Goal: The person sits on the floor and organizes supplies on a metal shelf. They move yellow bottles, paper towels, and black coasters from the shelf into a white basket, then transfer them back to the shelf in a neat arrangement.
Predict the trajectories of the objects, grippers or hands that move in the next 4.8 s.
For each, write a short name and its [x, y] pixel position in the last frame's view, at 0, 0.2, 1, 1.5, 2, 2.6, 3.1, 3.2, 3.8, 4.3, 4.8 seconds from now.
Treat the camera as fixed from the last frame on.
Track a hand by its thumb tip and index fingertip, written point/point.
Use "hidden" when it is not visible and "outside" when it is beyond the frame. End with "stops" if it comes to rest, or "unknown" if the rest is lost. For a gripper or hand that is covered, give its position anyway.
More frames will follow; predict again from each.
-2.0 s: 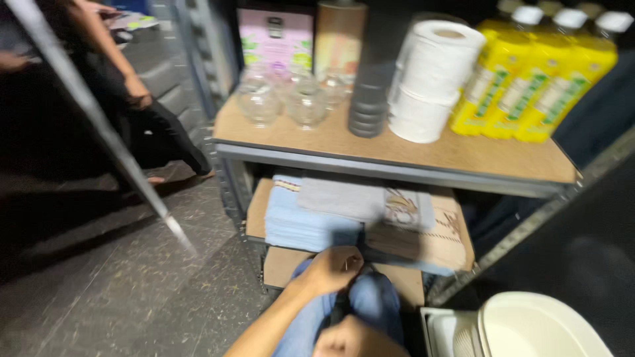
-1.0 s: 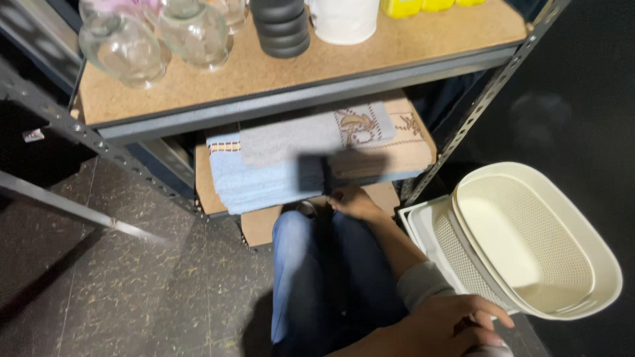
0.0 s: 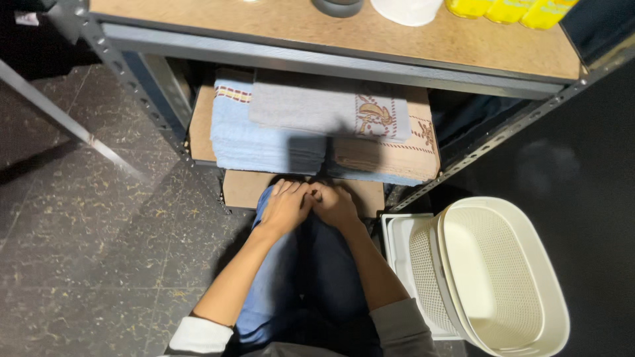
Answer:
left hand: [315, 199]/[314, 196] [308, 204]/[302, 203] [294, 199]/[291, 206] [288, 193]/[286, 193] [310, 199]/[303, 194] [311, 190]/[303, 199] [308, 190]/[302, 195] [307, 189]/[301, 195] [306, 195]/[302, 202] [306, 193]/[301, 201] [303, 192]/[296, 203]
right hand: [306, 196]/[308, 194] [310, 198]/[314, 196] [344, 193]/[344, 192] [348, 194]/[344, 191] [314, 185]/[321, 190] [327, 191]/[332, 194] [324, 187]/[335, 195] [323, 190]/[332, 195] [322, 192]/[328, 192] [320, 191]/[327, 197] [321, 194]/[327, 202]

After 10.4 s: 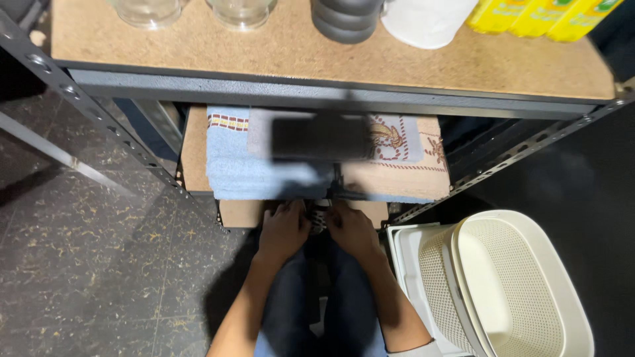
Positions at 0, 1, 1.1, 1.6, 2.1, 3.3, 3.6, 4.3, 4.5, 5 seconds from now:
yellow drink bottle: [501, 14] [501, 14] [501, 14] outside outside [475, 283] [453, 295] [454, 289] [458, 286] [475, 298]
left hand: [308, 223]/[305, 217] [535, 77]/[541, 40] [536, 54]/outside [514, 62]/[472, 1] [517, 91]/[515, 19] outside/[489, 349] outside/[486, 350] outside/[494, 351] outside/[500, 351] [502, 221]/[519, 215]
right hand: [327, 221]/[332, 221] [619, 3]/[604, 44] outside outside outside [473, 291]/[482, 300] [452, 310]/[462, 308] [455, 300]/[461, 301] [464, 301]/[461, 310] [505, 245]/[511, 240]

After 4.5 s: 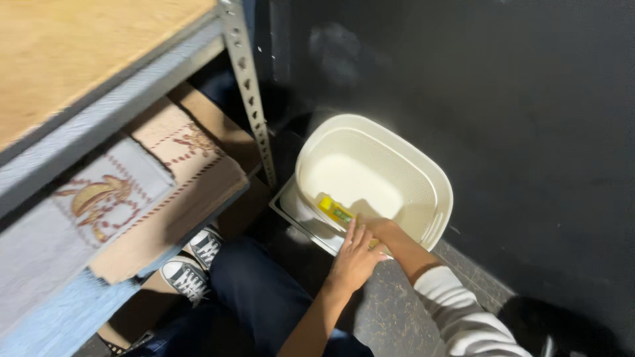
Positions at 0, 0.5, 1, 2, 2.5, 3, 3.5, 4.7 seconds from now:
yellow drink bottle: [339, 212] [347, 229] stops
yellow drink bottle: hidden hidden hidden [299, 233] [380, 210] [352, 200] [358, 213] [350, 208]
left hand: [395, 263]/[388, 248] [254, 206]/[257, 193] [75, 13]/outside [293, 205]/[280, 171] [366, 246]/[375, 225] [357, 291]/[385, 261] [353, 293]/[385, 261] [348, 297]/[383, 265]
right hand: [350, 222]/[358, 225] [301, 196]/[310, 179] unknown

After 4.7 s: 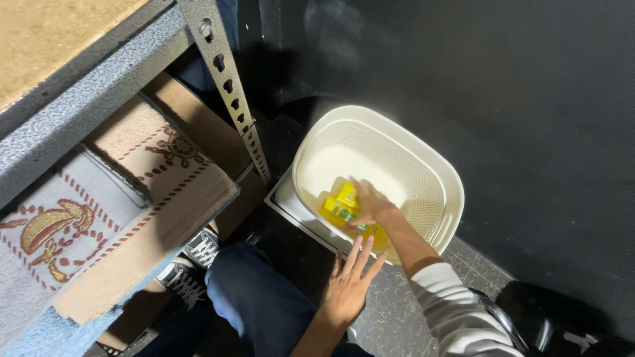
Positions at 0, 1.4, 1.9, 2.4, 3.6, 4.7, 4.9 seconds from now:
yellow drink bottle: [354, 200] [362, 215] stops
left hand: [352, 289]/[387, 257] [339, 263]/[347, 253] outside [8, 54]/outside [365, 245]/[362, 214] [357, 269]/[366, 246] [355, 268]/[366, 246]
right hand: [343, 234]/[349, 179] [342, 196]/[350, 176] unknown

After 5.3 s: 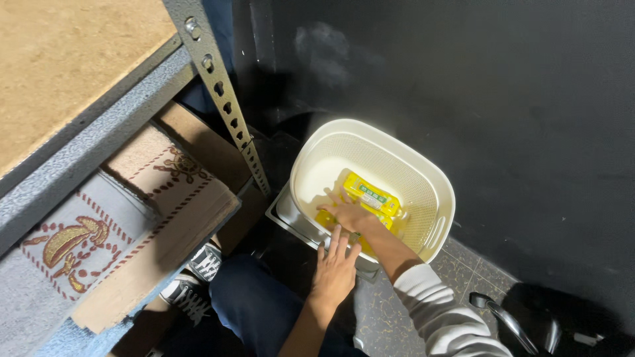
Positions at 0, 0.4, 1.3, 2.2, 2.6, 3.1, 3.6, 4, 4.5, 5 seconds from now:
yellow drink bottle: outside outside outside [185, 94] [377, 264] [386, 216] [344, 225] [349, 231] [348, 233] hidden
left hand: [352, 270]/[360, 251] [352, 270]/[368, 226] [9, 141]/outside [125, 228]/[37, 239] [346, 265]/[355, 256] [352, 265]/[358, 242] [354, 261]/[355, 251] [356, 260]/[358, 250] [314, 278]/[319, 255] outside
right hand: [342, 226]/[316, 215] [350, 236]/[382, 186] unknown

